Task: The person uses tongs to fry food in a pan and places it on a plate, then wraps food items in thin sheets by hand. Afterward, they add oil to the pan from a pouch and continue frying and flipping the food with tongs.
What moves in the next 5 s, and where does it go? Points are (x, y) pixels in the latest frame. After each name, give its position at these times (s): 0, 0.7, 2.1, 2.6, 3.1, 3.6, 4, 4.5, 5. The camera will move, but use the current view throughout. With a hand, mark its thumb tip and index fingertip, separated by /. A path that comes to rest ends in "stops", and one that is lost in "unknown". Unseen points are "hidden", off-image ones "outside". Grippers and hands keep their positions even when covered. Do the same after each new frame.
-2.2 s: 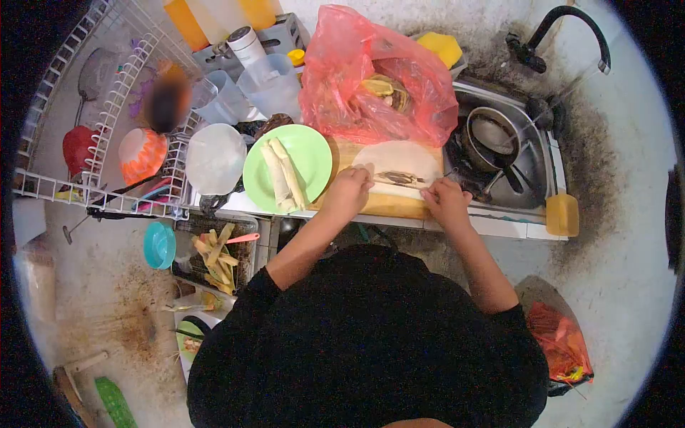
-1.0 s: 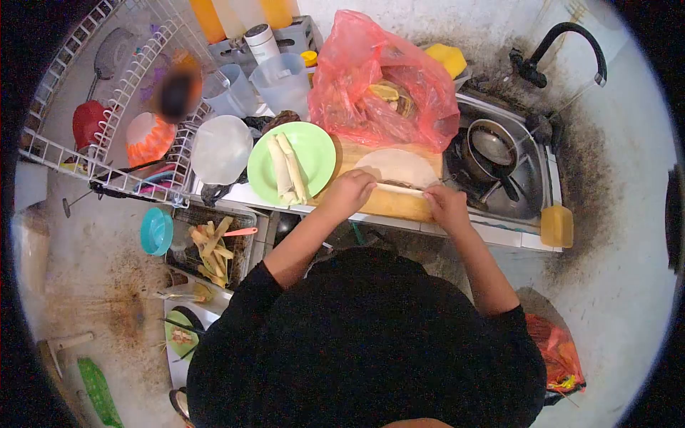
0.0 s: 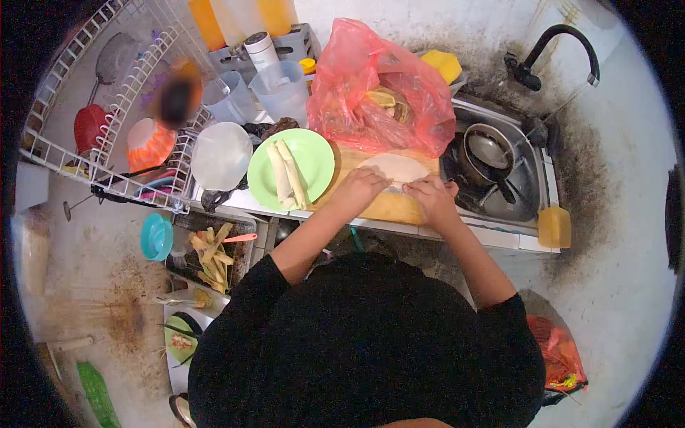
pale spring roll wrapper with filling: (396, 177) (397, 183) (396, 183) (392, 178) (391, 158) (388, 173) (379, 173) (379, 181) (333, 166)
left hand: (380, 192)/(388, 182) (374, 190)/(375, 183) (382, 187)/(386, 175) (382, 183)/(382, 173) (385, 173)/(372, 162) (381, 172)/(377, 175) (369, 176)/(364, 180) (374, 185)/(363, 170) (333, 176)/(346, 179)
right hand: (417, 200)/(408, 190) (420, 192)/(422, 189) (407, 191)/(407, 180) (400, 186)/(398, 172) (395, 183)/(396, 172) (393, 177)/(386, 171) (388, 180)/(379, 170) (385, 189)/(378, 185) (341, 168)/(339, 158)

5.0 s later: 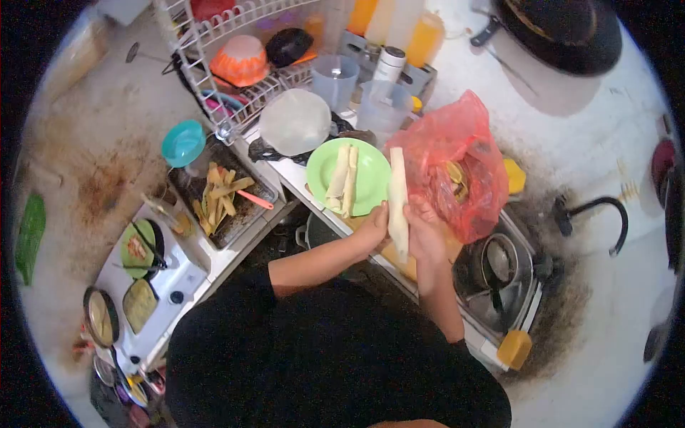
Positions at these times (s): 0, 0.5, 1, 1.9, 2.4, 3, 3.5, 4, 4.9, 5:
pale spring roll wrapper with filling: (398, 201) (359, 183) (319, 182) hidden hidden hidden hidden hidden hidden hidden
black kitchen tongs: (150, 255) (150, 255) (150, 255) (126, 269) (94, 323) (92, 307) (92, 299) (95, 316) stops
left hand: (394, 209)/(398, 217) (318, 267)/(321, 268) (190, 290)/(200, 305) (173, 356)/(182, 356) (154, 391)/(160, 389) (154, 398)/(158, 396) (151, 396)/(155, 394) (150, 396)/(153, 394) (158, 403)/(161, 401) (155, 403)/(159, 401)
right hand: (404, 207)/(407, 199) (364, 170)/(371, 166) (199, 223)/(191, 215) (141, 281)/(130, 256) (101, 312)/(93, 310) (92, 304)/(91, 294) (94, 301)/(92, 289) (99, 317)/(90, 306) stops

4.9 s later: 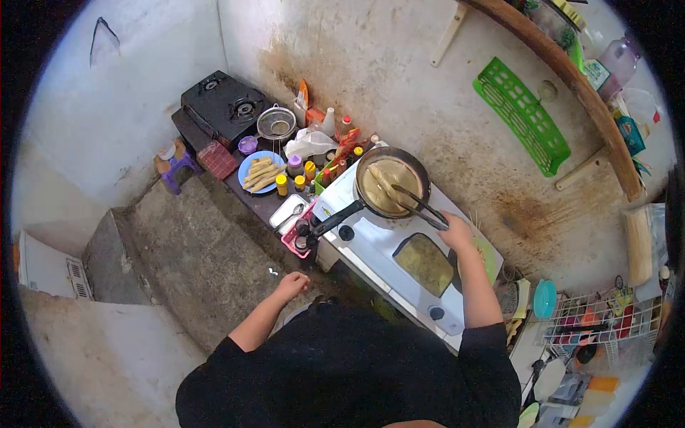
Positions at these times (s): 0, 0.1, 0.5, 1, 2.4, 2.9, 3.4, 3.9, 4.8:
black kitchen tongs: (421, 207) (422, 209) (426, 207) (424, 210) (431, 215) (435, 217) (432, 218) (433, 220) (418, 212)
golden fried spring roll: (385, 185) (385, 187) (390, 185) (386, 186) (392, 185) stops
left hand: (306, 278)/(308, 282) (307, 276)/(308, 279) (306, 268)/(308, 272) (307, 268)/(310, 272) (316, 266)/(318, 270) (320, 264)/(321, 269) (323, 266)/(324, 271) (318, 262)/(321, 266) (305, 265)/(308, 268)
right hand: (439, 233)/(441, 211) (442, 233)/(444, 210) (443, 232)/(445, 210) (443, 232)/(444, 213) (444, 237)/(443, 230) (444, 240)/(443, 235) (440, 241)/(439, 236) (442, 246)/(445, 235) (428, 236)/(433, 228)

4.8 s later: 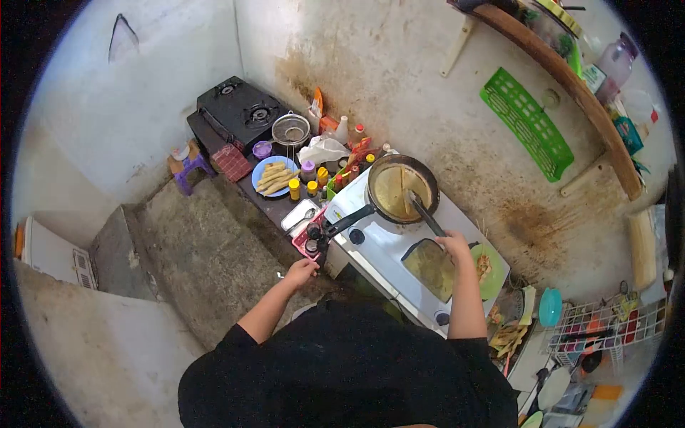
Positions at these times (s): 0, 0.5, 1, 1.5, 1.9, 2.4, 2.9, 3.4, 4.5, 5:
black kitchen tongs: (427, 216) (436, 221) (420, 224) (427, 222) (428, 223) (424, 223) (417, 208) (403, 216) (414, 222) (417, 222)
golden fried spring roll: (407, 190) (403, 191) (404, 193) (410, 192) (416, 190) (409, 182) (391, 170) (390, 173) (396, 179) (395, 178)
left hand: (316, 264)/(318, 268) (315, 264)/(318, 267) (316, 264)/(317, 267) (311, 270)/(312, 273) (326, 274)/(327, 279) (307, 240)/(308, 245) (288, 211)/(288, 216) (291, 216)/(293, 221) (301, 221)/(304, 227) (305, 220)/(308, 226)
right hand: (436, 240)/(442, 233) (442, 245)/(442, 246) (425, 256)/(438, 239) (432, 247)/(440, 239) (434, 246)/(437, 246) (426, 246)/(434, 242) (433, 225)/(434, 231) (415, 239)/(416, 237) (421, 253)/(433, 237) (423, 249)/(435, 235)

